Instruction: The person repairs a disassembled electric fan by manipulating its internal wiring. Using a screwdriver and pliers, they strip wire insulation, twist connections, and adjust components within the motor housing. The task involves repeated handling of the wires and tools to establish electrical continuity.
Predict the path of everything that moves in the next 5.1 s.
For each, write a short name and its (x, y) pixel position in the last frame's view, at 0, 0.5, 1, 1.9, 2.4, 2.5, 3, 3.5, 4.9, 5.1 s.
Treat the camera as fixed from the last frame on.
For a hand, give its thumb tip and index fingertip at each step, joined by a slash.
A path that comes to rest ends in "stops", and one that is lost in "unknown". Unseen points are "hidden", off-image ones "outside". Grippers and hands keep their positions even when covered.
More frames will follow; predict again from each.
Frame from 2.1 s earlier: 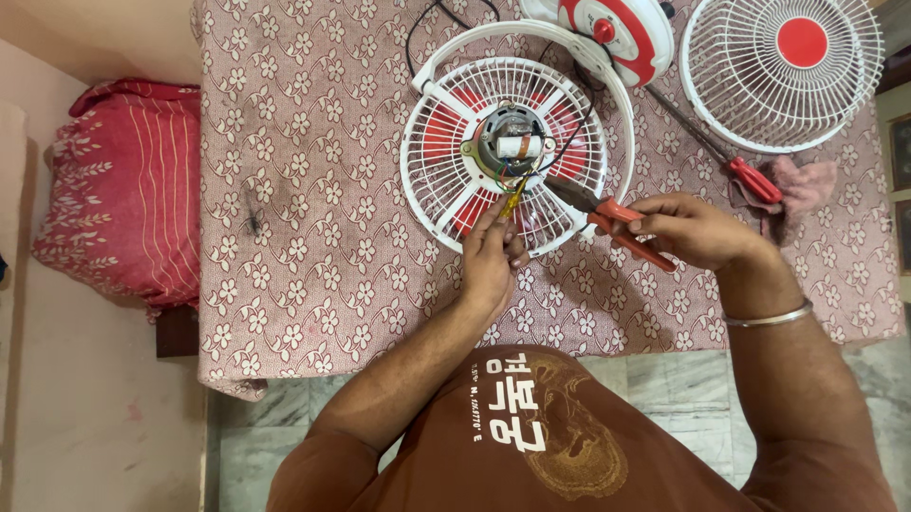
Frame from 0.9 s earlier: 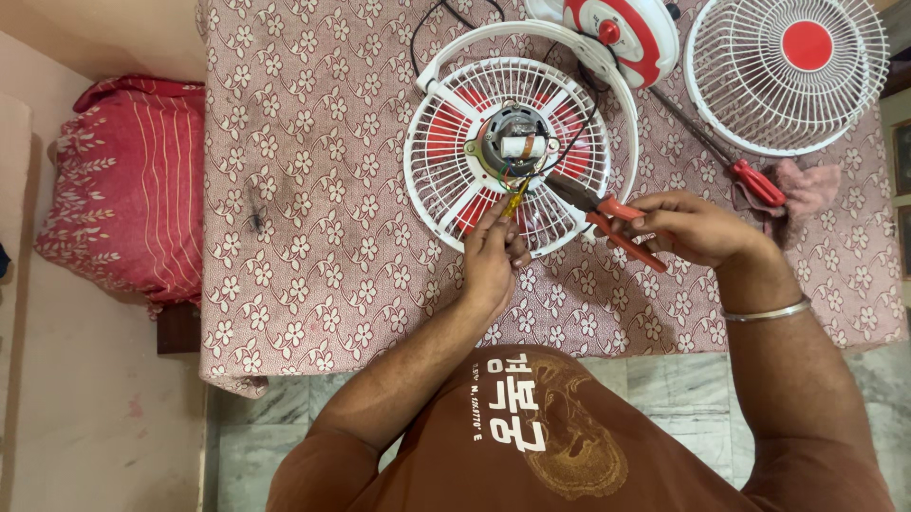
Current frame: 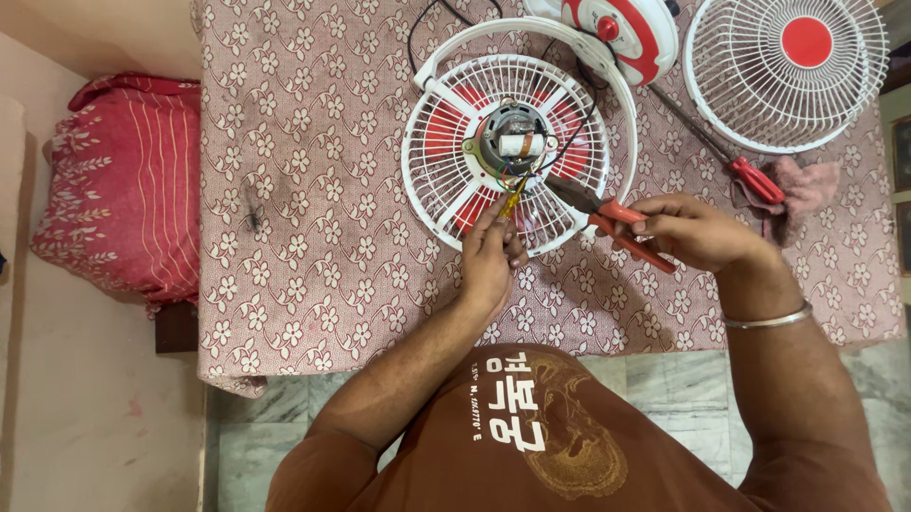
red-handled pliers: (606, 215) (604, 215) (603, 219) (602, 222) (600, 225) (597, 226) (596, 224) (626, 215) stops
small yellow screwdriver: (510, 205) (508, 206) (506, 208) (504, 209) (506, 210) (506, 211) (508, 213) (506, 224) (517, 198) (514, 196)
black fan wire: (578, 131) (578, 131) (578, 131) (578, 131) (578, 131) (578, 131) (578, 131) (590, 140) (597, 140) (598, 139)
left hand: (502, 224)/(505, 196) (501, 227)/(503, 196) (500, 230)/(501, 201) (500, 231)/(502, 201) (498, 231)/(500, 205) (499, 231)/(500, 205) (501, 232)/(505, 207) (506, 240)/(510, 220) (523, 203)/(522, 185) (521, 202)/(518, 181)
right hand: (643, 228)/(613, 226) (642, 228)/(612, 225) (637, 229)/(607, 225) (632, 242)/(615, 243) (638, 247)/(614, 246) (636, 248)/(609, 247) (625, 241)/(600, 238) (656, 235)/(635, 235) stops

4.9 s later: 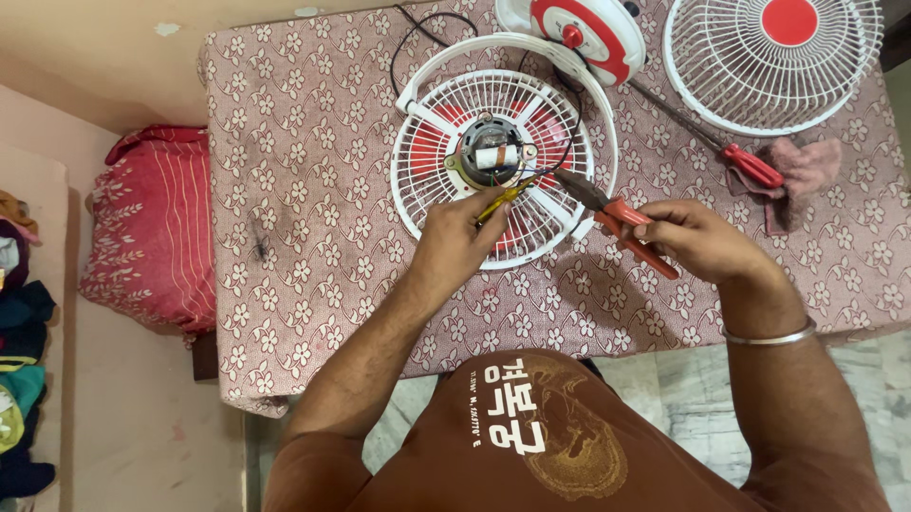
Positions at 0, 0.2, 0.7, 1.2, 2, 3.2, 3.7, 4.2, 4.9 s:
red-handled pliers: (612, 215) (618, 212) (621, 199) (618, 195) (614, 190) (608, 212) stops
right hand: (643, 233)/(623, 236) (645, 233)/(623, 230) (647, 215)/(627, 215) (644, 209)/(622, 210) (642, 202)/(617, 203) (643, 225)/(619, 226) (638, 240)/(615, 238) (637, 228)/(612, 230) (638, 230)/(612, 231)

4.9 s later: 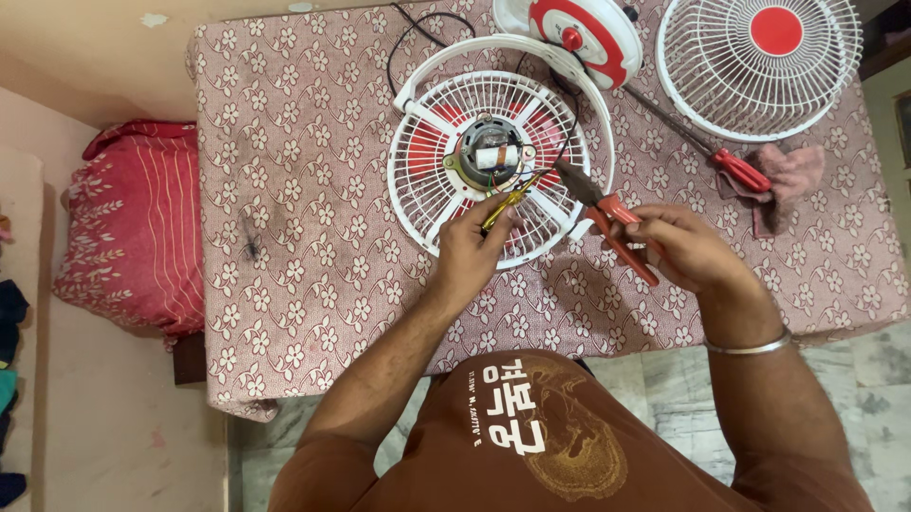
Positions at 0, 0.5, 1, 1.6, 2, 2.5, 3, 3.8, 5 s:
red-handled pliers: (604, 212) (604, 212) (621, 208) (613, 213) (619, 176) (617, 184) (613, 165) (602, 200) (613, 201)
small yellow screwdriver: (504, 208) (515, 201) (529, 195) stops
left hand: (508, 216)/(507, 196) (512, 212)/(514, 194) (523, 209)/(536, 206) (519, 209)/(527, 203) (519, 215)/(538, 214) (524, 210)/(539, 206) (523, 211)/(537, 204) stops
right hand: (636, 228)/(610, 229) (635, 229)/(612, 229) (645, 227)/(624, 228) (637, 236)/(617, 237) (644, 192)/(626, 193) (642, 203)/(622, 199) (636, 189)/(631, 195) (624, 228)/(614, 218) (639, 224)/(629, 231)

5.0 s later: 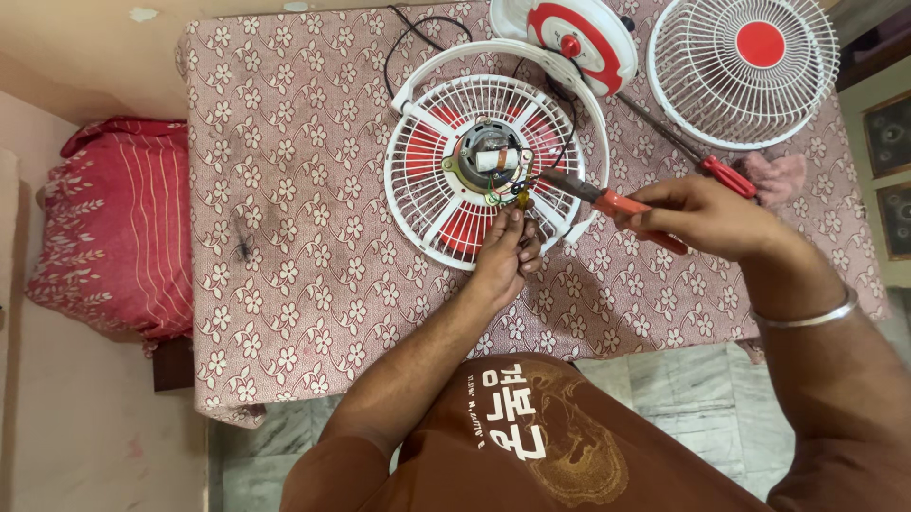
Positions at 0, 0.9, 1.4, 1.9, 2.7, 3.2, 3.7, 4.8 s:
red-handled pliers: (609, 203) (608, 210) (599, 218) (597, 220) (597, 220) (594, 221) (602, 214) (600, 214)
right hand: (635, 225)/(624, 232) (634, 226)/(621, 233) (628, 235)/(611, 241) (625, 237)/(604, 236) (627, 237)/(607, 236) (622, 242)/(593, 230) (635, 238)/(611, 231) (630, 230)/(605, 222)

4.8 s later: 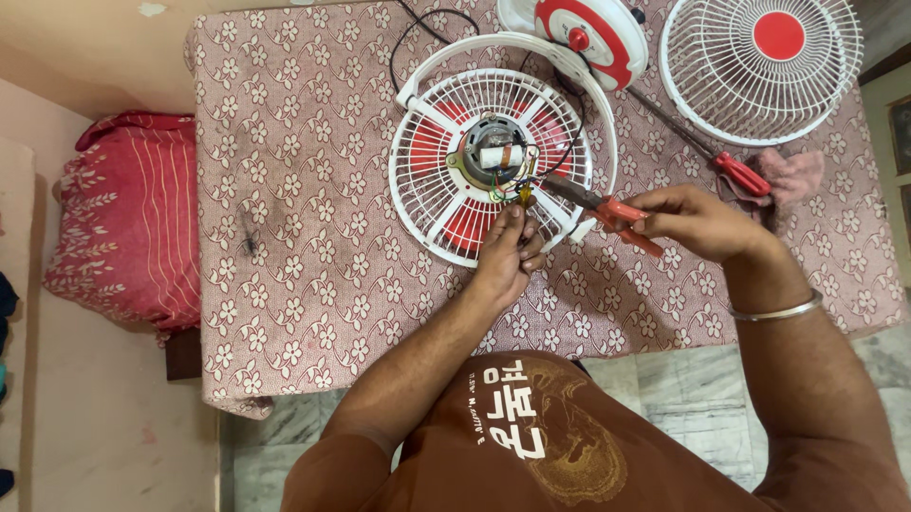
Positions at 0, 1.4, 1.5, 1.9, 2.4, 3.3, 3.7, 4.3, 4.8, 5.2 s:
red-handled pliers: (606, 210) (605, 209) (605, 209) (603, 210) (604, 212) (605, 215) (601, 217) (603, 228) (593, 224) (595, 213)
left hand: (516, 208)/(531, 206) (514, 208)/(535, 205) (514, 208)/(533, 205) (515, 208)/(530, 208) (513, 207)/(530, 207) (514, 207)/(526, 214) (514, 210)/(534, 207) (514, 211)/(533, 207) (508, 213)/(527, 213) (503, 223)/(517, 219)
right hand: (637, 228)/(612, 219) (634, 224)/(614, 222) (634, 224)/(613, 222) (631, 229)/(606, 223) (629, 231)/(608, 226) (629, 232)/(612, 225) (620, 250)/(602, 226) (621, 257)/(589, 233) (620, 236)/(583, 237) (601, 231)/(593, 225)

